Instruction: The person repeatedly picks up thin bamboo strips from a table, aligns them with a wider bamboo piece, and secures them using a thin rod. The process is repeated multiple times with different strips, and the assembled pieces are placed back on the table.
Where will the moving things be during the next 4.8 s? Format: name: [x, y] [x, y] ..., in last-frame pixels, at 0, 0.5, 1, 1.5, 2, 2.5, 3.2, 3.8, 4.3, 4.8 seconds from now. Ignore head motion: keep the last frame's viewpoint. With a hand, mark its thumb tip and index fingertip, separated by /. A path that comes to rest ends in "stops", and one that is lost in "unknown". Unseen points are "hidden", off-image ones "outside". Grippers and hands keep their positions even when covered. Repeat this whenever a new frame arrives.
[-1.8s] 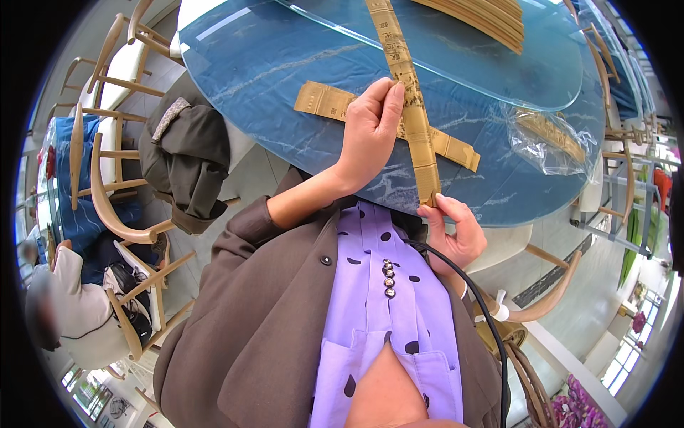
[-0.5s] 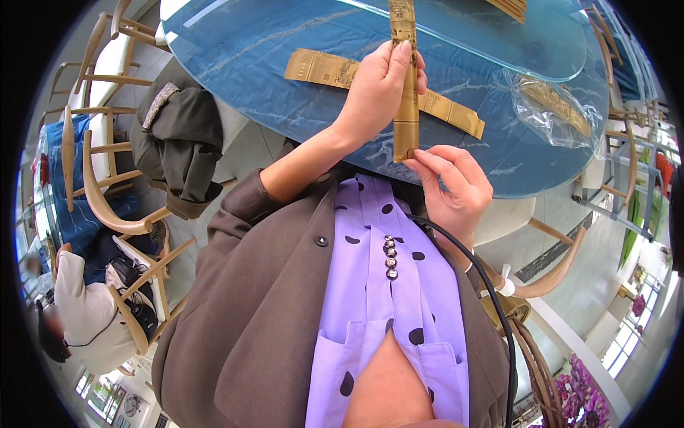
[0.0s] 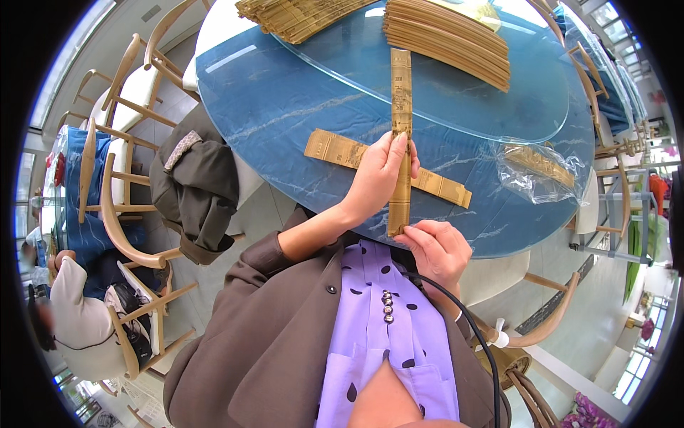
gold paper chopstick sleeve: [402, 139] [403, 131] [385, 86] outside outside outside hidden hidden hidden hidden
pair of wooden chopsticks: hidden hidden hidden hidden hidden hidden [450, 67] [451, 77] [451, 82] [458, 85]
left hand: [403, 134]/[412, 156] [401, 132]/[409, 155] [376, 123]/[374, 106] outside outside [394, 131]/[402, 116] [407, 197]/[407, 185] [407, 194]/[410, 182] stops
right hand: [398, 237]/[409, 229] [394, 231]/[406, 227] [401, 222]/[417, 209] [439, 193]/[443, 190] [437, 195]/[441, 192] [460, 106]/[465, 94] [436, 63]/[448, 58] [440, 75]/[451, 71] stops

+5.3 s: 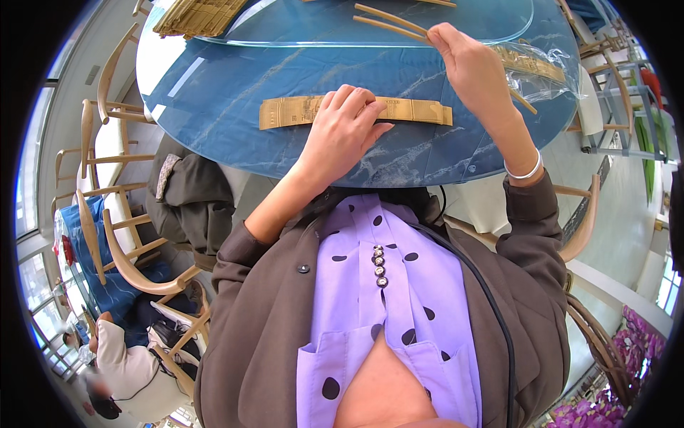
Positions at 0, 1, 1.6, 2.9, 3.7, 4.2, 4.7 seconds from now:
gold paper chopstick sleeve: [356, 108] [363, 108] [358, 105] [344, 120] [347, 97] [349, 103] [342, 105]
pair of wooden chopsticks: [451, 47] [488, 123] [472, 110] [465, 109] [480, 109] [464, 108] [461, 112]
left hand: [388, 125]/[382, 106] [420, 127]/[422, 98] [423, 136]/[433, 102] [418, 129]/[423, 99] [412, 119]/[424, 86] [417, 112]/[413, 104] [422, 133]/[422, 106]
right hand: [431, 37]/[439, 39] [462, 117]/[456, 118] [447, 123]/[434, 125] [434, 116]/[438, 122] [450, 101]/[452, 108] [432, 123]/[428, 122] [430, 118]/[427, 114]

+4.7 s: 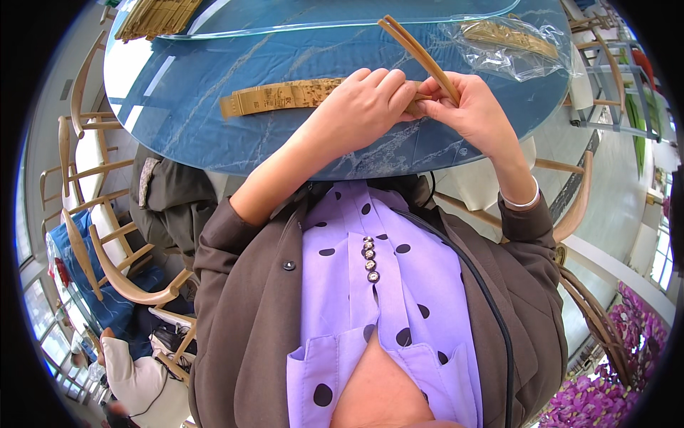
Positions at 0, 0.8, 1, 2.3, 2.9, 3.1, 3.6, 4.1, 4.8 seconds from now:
gold paper chopstick sleeve: [318, 92] [321, 103] [316, 103] [305, 98] [306, 94] [326, 61] [318, 58] [313, 70] [206, 69]
pair of wooden chopsticks: [451, 93] [461, 95] [485, 92] [484, 114] [473, 122] [462, 127] [440, 135] [435, 136] [371, 109]
left hand: [408, 116]/[407, 88] [405, 116]/[407, 93] [401, 109]/[400, 86] [398, 92]/[388, 89] [398, 83]/[388, 79] [390, 81]/[372, 67] [373, 100]/[382, 114] [357, 95]/[374, 109] [248, 69]/[280, 67]
right hand: [416, 100]/[413, 96] [421, 107]/[420, 98] [464, 96]/[469, 102] [459, 122]/[471, 97] [446, 119]/[454, 109] [440, 124]/[447, 116] [425, 134]/[433, 119] [416, 136]/[423, 119] [423, 147]/[426, 121]

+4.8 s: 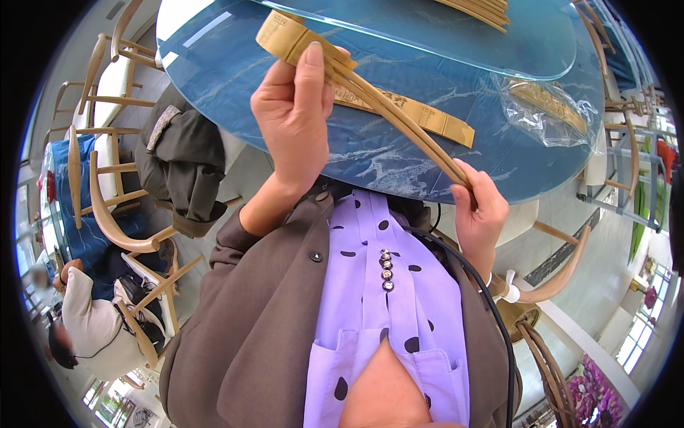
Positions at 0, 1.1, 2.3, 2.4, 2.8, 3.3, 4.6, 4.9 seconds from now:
gold paper chopstick sleeve: [286, 35] [338, 60] [353, 57] [352, 59] [356, 65] [345, 51] [323, 35] [325, 36]
pair of wooden chopsticks: [411, 131] [426, 149] [425, 141] [424, 140] [426, 148] [415, 136] [387, 126] [391, 134]
left hand: [327, 53]/[354, 63] [357, 72]/[386, 98] [385, 101]/[391, 121] [388, 102]/[393, 120] [382, 99]/[393, 121] [357, 75]/[376, 91] [342, 54]/[367, 73] [347, 61]/[372, 83]
right hand: [447, 180]/[456, 157] [459, 215]/[470, 197] [453, 205]/[466, 186] [453, 205]/[464, 186] [444, 200]/[459, 182] [433, 193]/[446, 168] [414, 210]/[412, 198] [409, 207]/[410, 194]

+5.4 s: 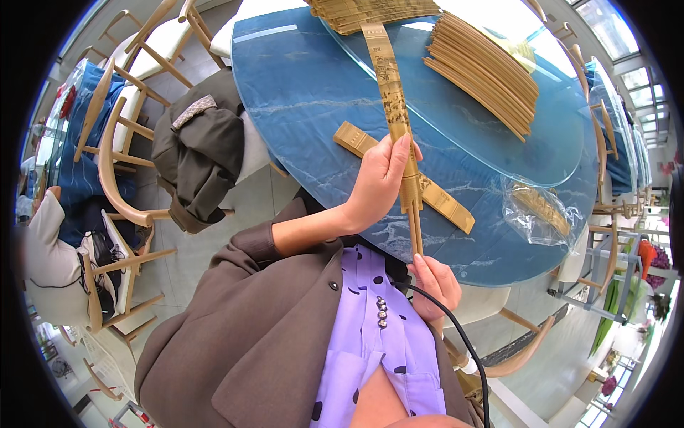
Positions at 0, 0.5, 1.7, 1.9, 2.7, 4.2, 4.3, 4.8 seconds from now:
gold paper chopstick sleeve: [397, 116] [397, 126] [404, 145] [400, 144] [400, 151] [423, 160] [419, 156] [423, 161]
pair of wooden chopsticks: [414, 214] [415, 228] hidden hidden hidden hidden hidden hidden
left hand: [406, 139]/[416, 161] [397, 132]/[415, 156] [407, 143]/[418, 165] [399, 139]/[415, 165] [402, 144]/[411, 171] [424, 155]/[426, 181] stops
right hand: [412, 263]/[417, 254] [409, 257]/[418, 250] [405, 258]/[415, 251] [403, 259]/[415, 251] [402, 262]/[408, 255] [396, 248]/[407, 239] stops

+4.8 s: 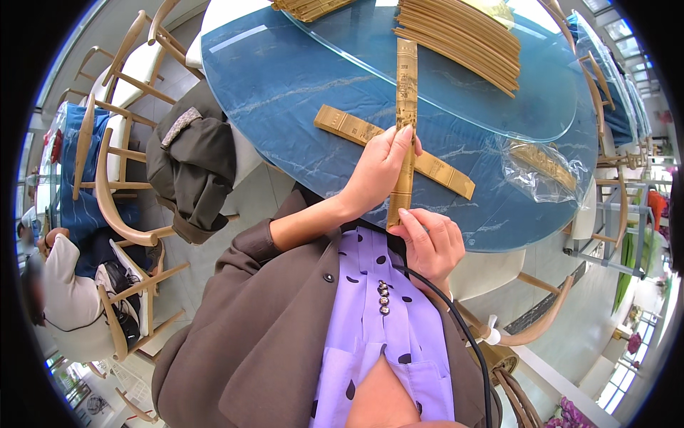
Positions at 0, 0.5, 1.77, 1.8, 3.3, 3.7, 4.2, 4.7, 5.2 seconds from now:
gold paper chopstick sleeve: [406, 128] [394, 119] outside outside hidden hidden hidden hidden hidden
pair of wooden chopsticks: hidden hidden hidden hidden [457, 57] [455, 61] [454, 77] [468, 184] [509, 225]
left hand: [407, 127]/[415, 152] [396, 123]/[406, 147] outside outside [423, 185]/[439, 161] [418, 182]/[430, 160] [417, 174]/[429, 155] [404, 103]/[436, 93] [448, 189]/[461, 162]
right hand: [390, 221]/[402, 209] [387, 223]/[400, 210] [410, 190]/[404, 199] [410, 190]/[404, 199] [460, 66]/[465, 61] [449, 63]/[460, 60] [446, 74]/[457, 71] [460, 186]/[467, 175] [492, 209]/[498, 210]

